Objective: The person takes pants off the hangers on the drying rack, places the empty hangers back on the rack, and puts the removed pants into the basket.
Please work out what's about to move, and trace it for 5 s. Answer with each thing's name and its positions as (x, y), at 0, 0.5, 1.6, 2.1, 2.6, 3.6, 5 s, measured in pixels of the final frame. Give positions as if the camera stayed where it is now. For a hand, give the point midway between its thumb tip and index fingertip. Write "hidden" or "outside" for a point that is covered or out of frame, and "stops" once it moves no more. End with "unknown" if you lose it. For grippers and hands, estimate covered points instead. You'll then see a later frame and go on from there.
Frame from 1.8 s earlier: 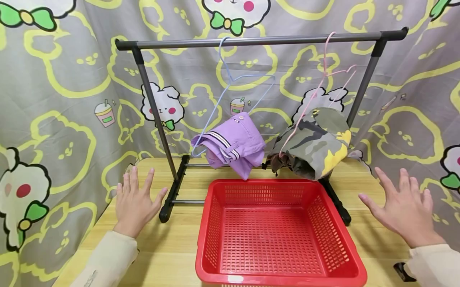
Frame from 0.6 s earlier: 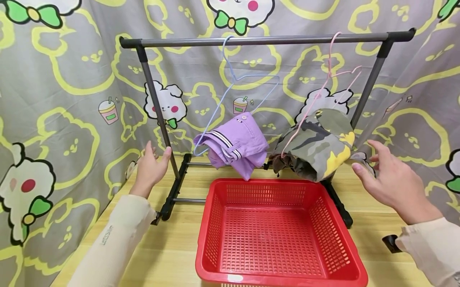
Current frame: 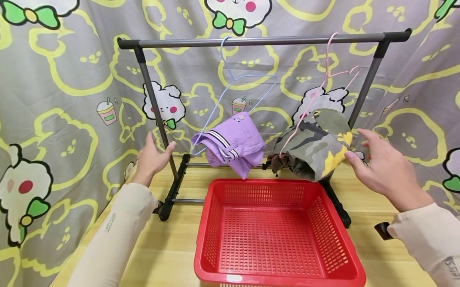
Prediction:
camouflage pants: (314, 146) (314, 146) (314, 146) (314, 146) (314, 146) (311, 155) (305, 153)
left hand: (159, 135) (157, 121) (161, 117) (159, 122) (160, 123) (162, 127) (162, 128)
right hand: (356, 141) (346, 125) (325, 111) (314, 109) (302, 111) (307, 122) (318, 119)

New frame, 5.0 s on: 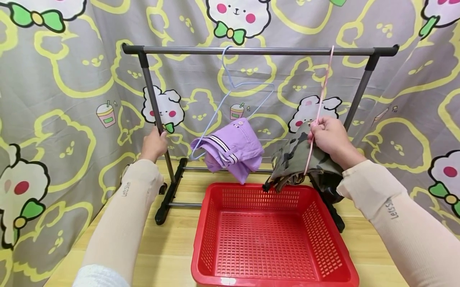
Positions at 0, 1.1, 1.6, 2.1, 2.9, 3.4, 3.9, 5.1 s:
camouflage pants: (302, 157) (303, 153) (304, 152) (307, 152) (308, 149) (312, 150) (316, 151) (328, 155)
pink hanger: (323, 96) (322, 94) (322, 92) (323, 92) (326, 88) (326, 88) (328, 87) (335, 84)
right hand: (313, 125) (317, 118) (320, 118) (323, 118) (326, 115) (327, 114) (332, 115) (352, 113)

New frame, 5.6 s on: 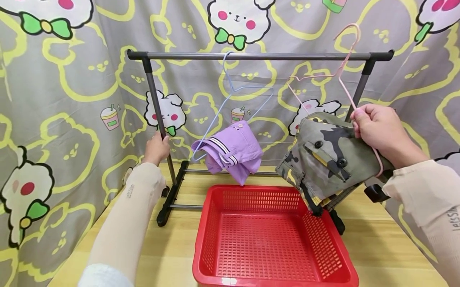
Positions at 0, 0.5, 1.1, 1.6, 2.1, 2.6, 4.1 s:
camouflage pants: (331, 159) (337, 161) (340, 166) (339, 170) (340, 176) (335, 181) (325, 191)
pink hanger: (336, 89) (338, 89) (340, 94) (336, 97) (335, 104) (329, 109) (313, 121)
left hand: (163, 136) (163, 135) (164, 135) (164, 137) (164, 138) (163, 134) (169, 128)
right hand: (355, 116) (361, 114) (366, 119) (363, 123) (363, 129) (357, 134) (341, 145)

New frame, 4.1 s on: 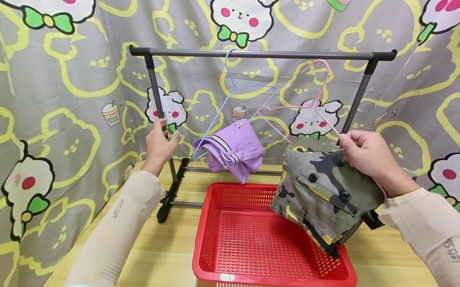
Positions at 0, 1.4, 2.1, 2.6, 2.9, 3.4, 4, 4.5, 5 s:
camouflage pants: (326, 190) (318, 193) stops
pink hanger: (315, 120) (306, 123) stops
left hand: (170, 125) (221, 123) (247, 136) (265, 149) (268, 153) (275, 165) (287, 168) (293, 178) (295, 179)
right hand: (342, 144) (335, 148) (334, 148) (332, 148) (333, 148) (331, 149) (333, 147) stops

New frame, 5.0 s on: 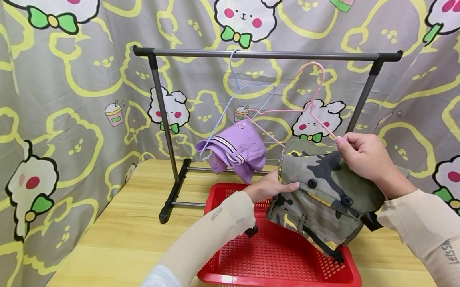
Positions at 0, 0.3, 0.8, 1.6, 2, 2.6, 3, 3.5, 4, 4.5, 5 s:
camouflage pants: (324, 195) (325, 195) (324, 197) (322, 203) (323, 204) (324, 205) (322, 205) (320, 205) (318, 208) stops
pink hanger: (309, 124) (310, 124) (310, 125) (310, 127) (311, 129) (311, 130) (311, 131) (311, 132) (311, 133) stops
left hand: (299, 180) (299, 181) (300, 183) (304, 180) (303, 182) (303, 182) (302, 179) (299, 178) (295, 178) (292, 183) (289, 182)
right hand: (341, 147) (342, 148) (344, 148) (343, 150) (342, 151) (342, 152) (342, 152) (342, 154) (343, 155) stops

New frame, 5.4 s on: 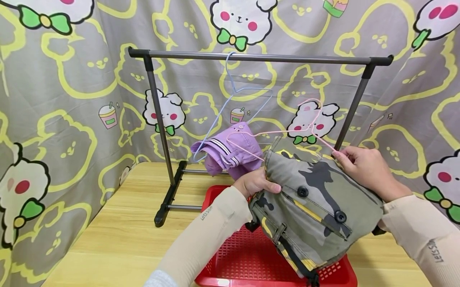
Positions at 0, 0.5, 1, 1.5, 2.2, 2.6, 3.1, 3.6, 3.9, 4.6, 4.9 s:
camouflage pants: (313, 210) (313, 210) (313, 209) (313, 207) (306, 199) (304, 201) (301, 213) (299, 215) (297, 217) (294, 217) (292, 219)
pink hanger: (309, 139) (310, 140) (312, 140) (317, 140) (324, 139) (328, 140) (327, 144) stops
left hand: (286, 181) (287, 180) (286, 178) (285, 175) (273, 170) (271, 169) (273, 176) (273, 175) (273, 176) (273, 179) (273, 180)
right hand: (340, 159) (342, 162) (346, 163) (351, 163) (356, 164) (360, 164) (361, 164) (360, 163) (361, 162) (363, 161) (364, 161)

